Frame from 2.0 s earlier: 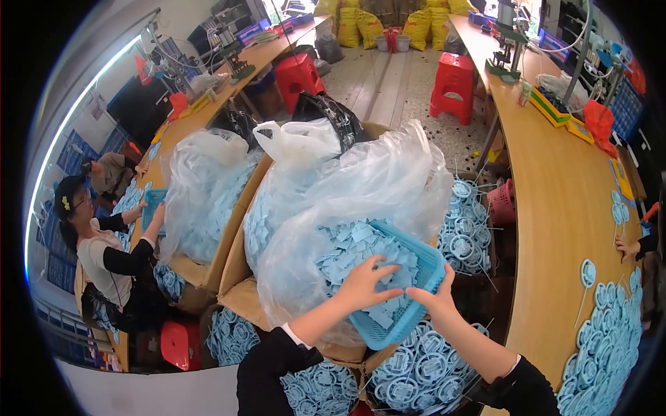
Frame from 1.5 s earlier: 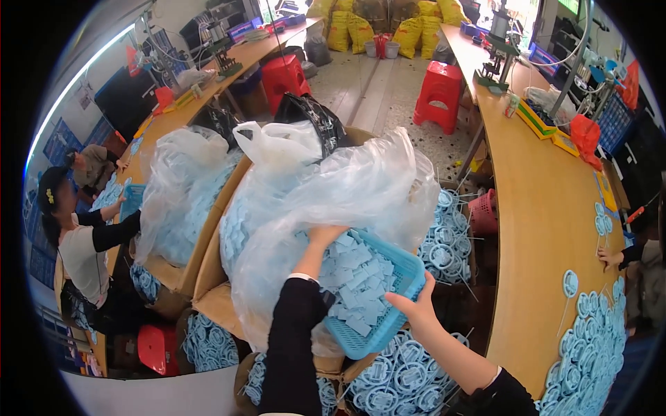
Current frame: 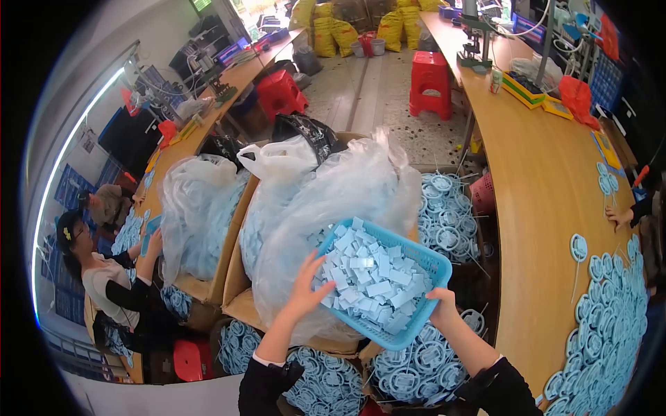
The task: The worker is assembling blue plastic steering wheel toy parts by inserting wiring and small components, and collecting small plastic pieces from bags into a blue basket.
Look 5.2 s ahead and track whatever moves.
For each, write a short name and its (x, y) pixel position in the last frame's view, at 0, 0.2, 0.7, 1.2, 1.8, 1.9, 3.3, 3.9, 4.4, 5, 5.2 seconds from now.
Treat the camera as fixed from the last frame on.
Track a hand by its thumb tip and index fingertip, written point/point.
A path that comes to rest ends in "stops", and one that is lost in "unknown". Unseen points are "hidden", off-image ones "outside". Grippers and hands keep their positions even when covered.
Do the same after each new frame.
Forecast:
blue plastic basket: (379, 282) (382, 280) (386, 289) (412, 288) (583, 291) (586, 290) (652, 303) (652, 303) (652, 303) (517, 301) (420, 303)
left hand: (338, 289)/(331, 261) (315, 284)/(304, 261) (302, 274)/(299, 261) (341, 229)/(351, 206) (571, 269)/(574, 256) (574, 272)/(576, 261) (422, 387)/(436, 378) (434, 382)/(443, 369) (479, 308)/(503, 303) (447, 312)/(451, 306) (324, 289)/(320, 277)
right hand: (430, 294)/(421, 272) (439, 296)/(427, 274) (441, 309)/(433, 283) (453, 358)/(465, 323) (584, 359)/(596, 336) (590, 355)/(599, 333) outside outside outside/(531, 415) (558, 328)/(546, 316) (481, 284)/(461, 282)

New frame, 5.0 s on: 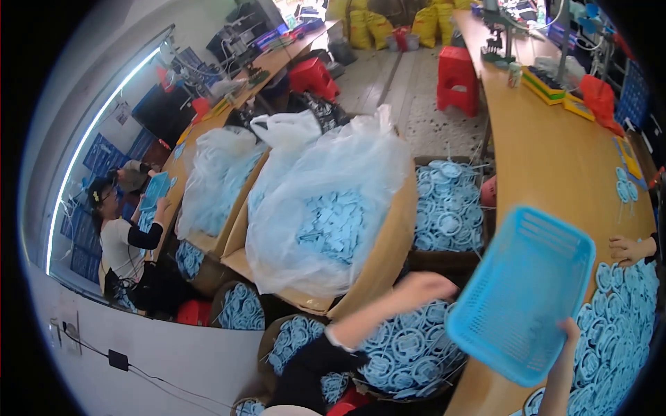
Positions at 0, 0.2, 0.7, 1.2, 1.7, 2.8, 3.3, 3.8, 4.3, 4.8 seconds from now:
blue plastic basket: (522, 294) (420, 274) (355, 181) (323, 209) (322, 246) (376, 215) (351, 216) (361, 222) (360, 220) (364, 224)
left hand: (447, 284)/(452, 281) (326, 251)/(324, 240) (308, 266)/(285, 240) (304, 235)/(285, 232) (313, 236)/(307, 223) (377, 219)/(362, 211) (335, 240)/(310, 237) (343, 254)/(317, 252) (334, 246)/(323, 246) (377, 207)/(370, 195)
right hand: (563, 317)/(551, 307) (482, 243)/(463, 246) (344, 209)/(363, 170) (321, 238)/(317, 194) (321, 259)/(307, 217) (389, 212)/(396, 189) (342, 224)/(360, 185) (364, 229)/(381, 187) (368, 226)/(386, 187) (381, 222)/(396, 198)

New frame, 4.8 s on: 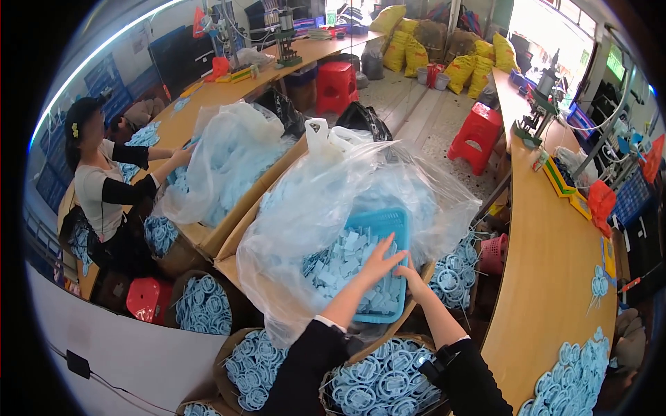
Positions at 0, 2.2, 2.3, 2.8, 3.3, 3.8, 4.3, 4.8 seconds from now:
blue plastic basket: (373, 264) (377, 261) (385, 268) (413, 289) (399, 295) (392, 292) (383, 286) (394, 294)
left hand: (394, 255)/(388, 240) (323, 258)/(317, 250) (325, 281)/(326, 256) (333, 296)/(338, 260) (332, 287)/(336, 263) (337, 259)/(329, 254) (355, 265)/(346, 259) (340, 280)/(343, 245)
right hand: (395, 270)/(409, 248) (408, 280)/(404, 269) (419, 285)/(414, 274) (451, 314)/(443, 296) (434, 317)/(428, 298) (424, 310)/(424, 289) (415, 306)/(417, 283) (427, 319)/(425, 300)

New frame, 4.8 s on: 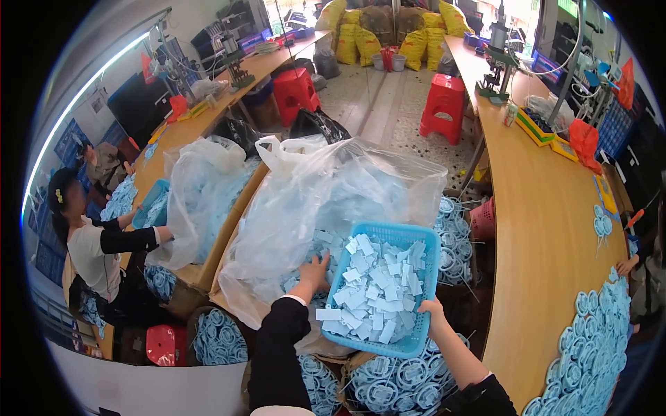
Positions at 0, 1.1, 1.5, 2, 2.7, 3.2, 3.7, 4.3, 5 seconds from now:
blue plastic basket: (381, 288) (383, 288) (379, 286) (387, 282) (379, 283) (382, 284) (374, 284) (377, 287) (539, 303)
left hand: (331, 285)/(326, 251) (372, 287)/(356, 254) (307, 275)/(301, 272) (323, 279)/(321, 270) (325, 284)/(324, 275) (326, 279)/(324, 265) (283, 247)/(277, 235) (352, 259)/(340, 254) (351, 309)/(350, 304)
right hand: (419, 306)/(414, 287) (413, 302)/(407, 278) (409, 300)/(406, 279) (413, 303)/(410, 278) (411, 302)/(409, 279) (412, 302)/(408, 280) (402, 296)/(407, 270) (405, 303)/(403, 280) (534, 322)/(524, 309)

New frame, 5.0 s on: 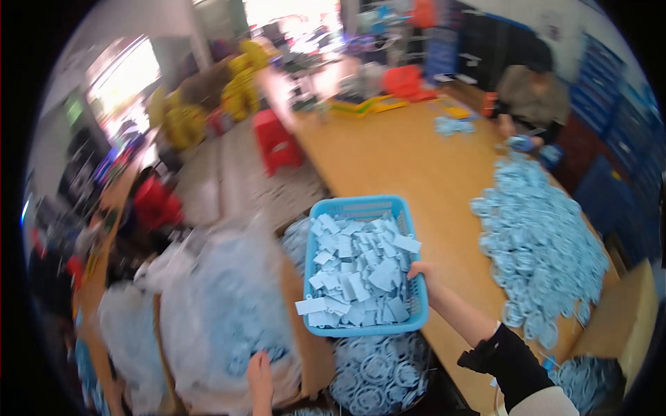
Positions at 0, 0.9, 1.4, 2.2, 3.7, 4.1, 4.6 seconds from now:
blue plastic basket: (363, 265) (542, 188) (541, 171) hidden hidden hidden hidden
white cable with blue end and red-blue wires: hidden (500, 399) (500, 399) (500, 399) outside outside hidden
blue toy steering wheel with antenna: hidden hidden hidden (524, 395) (524, 395) (524, 395) (521, 360)
left hand: (265, 358)/(265, 355) (289, 341)/(277, 338) (293, 332)/(279, 331) (302, 331)/(285, 324) (483, 414)/(491, 414) outside (520, 369)/(524, 343)
right hand: (409, 271)/(394, 267) (533, 216)/(533, 213) (541, 193)/(530, 191) (556, 343)/(556, 336) (503, 410)/(500, 405) (527, 399)/(521, 398) unknown

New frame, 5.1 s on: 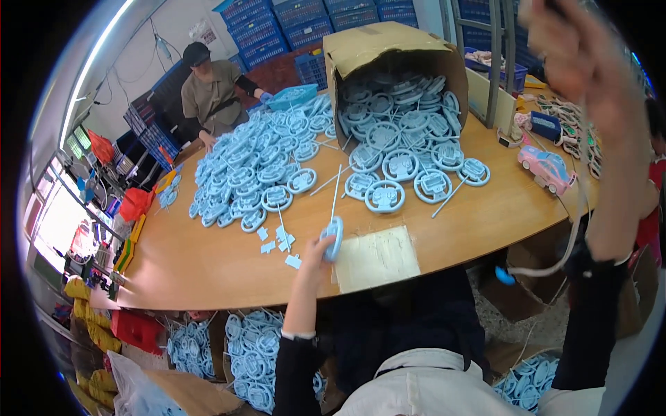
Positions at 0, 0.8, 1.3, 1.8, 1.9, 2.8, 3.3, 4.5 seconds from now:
white cable with blue end and red-blue wires: (581, 198) (521, 204) (475, 320) (486, 313) (483, 310) (439, 313) (442, 319) (430, 328)
blue toy steering wheel with antenna: (332, 238) (350, 263) (350, 260) (383, 257) (384, 256) (359, 259) (360, 260) (354, 265)
left hand: (333, 236)/(332, 235) (336, 260)/(345, 249) (333, 258)/(335, 248) (367, 251)/(368, 245) (369, 250)/(371, 244) (346, 250)/(351, 247) (347, 251)/(351, 248) (338, 248)/(345, 250)
right hand: outside (522, 72)/(533, 122) (429, 240)/(420, 253) (423, 264)/(422, 267) (412, 267)/(413, 270) (382, 273)/(383, 271) (378, 274)/(391, 263) (361, 278)/(360, 268)

